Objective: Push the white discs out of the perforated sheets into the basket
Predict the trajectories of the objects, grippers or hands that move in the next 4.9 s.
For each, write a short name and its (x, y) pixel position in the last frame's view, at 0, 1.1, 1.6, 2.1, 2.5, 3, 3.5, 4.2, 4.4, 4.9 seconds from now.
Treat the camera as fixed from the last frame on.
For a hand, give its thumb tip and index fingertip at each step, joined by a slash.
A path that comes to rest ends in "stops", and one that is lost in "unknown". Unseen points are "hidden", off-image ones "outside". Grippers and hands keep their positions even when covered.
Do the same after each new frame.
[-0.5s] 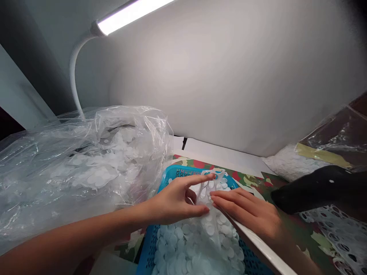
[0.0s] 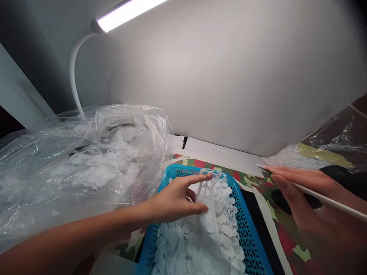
white-handled craft knife: (318, 196) (279, 180) (306, 198) (286, 223) (274, 238) (262, 245) (305, 205) (277, 227) (267, 237) (286, 227)
translucent perforated sheet with white discs: (209, 218) (211, 223) (207, 223) (204, 225) (203, 228) (201, 227) stops
left hand: (209, 211)/(214, 176) (220, 217)/(226, 183) (213, 188)/(218, 174) (216, 202)/(217, 175) (217, 207)/(217, 179) (215, 209)/(218, 178) (213, 209)/(215, 175) (214, 210)/(217, 175) (213, 209)/(218, 175) (212, 210)/(216, 172)
right hand: (272, 182)/(268, 176) (239, 177)/(232, 177) (240, 190)/(234, 189) (225, 200)/(217, 200) (221, 203)/(209, 201) (228, 204)/(213, 196) (258, 190)/(252, 183) (222, 203)/(214, 203) (221, 202)/(211, 202) (240, 193)/(228, 190)

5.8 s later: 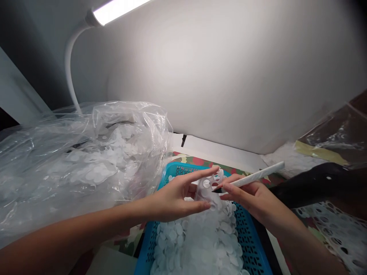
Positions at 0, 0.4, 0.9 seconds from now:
white-handled craft knife: (250, 178) (259, 176) (260, 179)
left hand: (214, 207)/(220, 167) (214, 208)/(227, 179) (215, 201)/(221, 176)

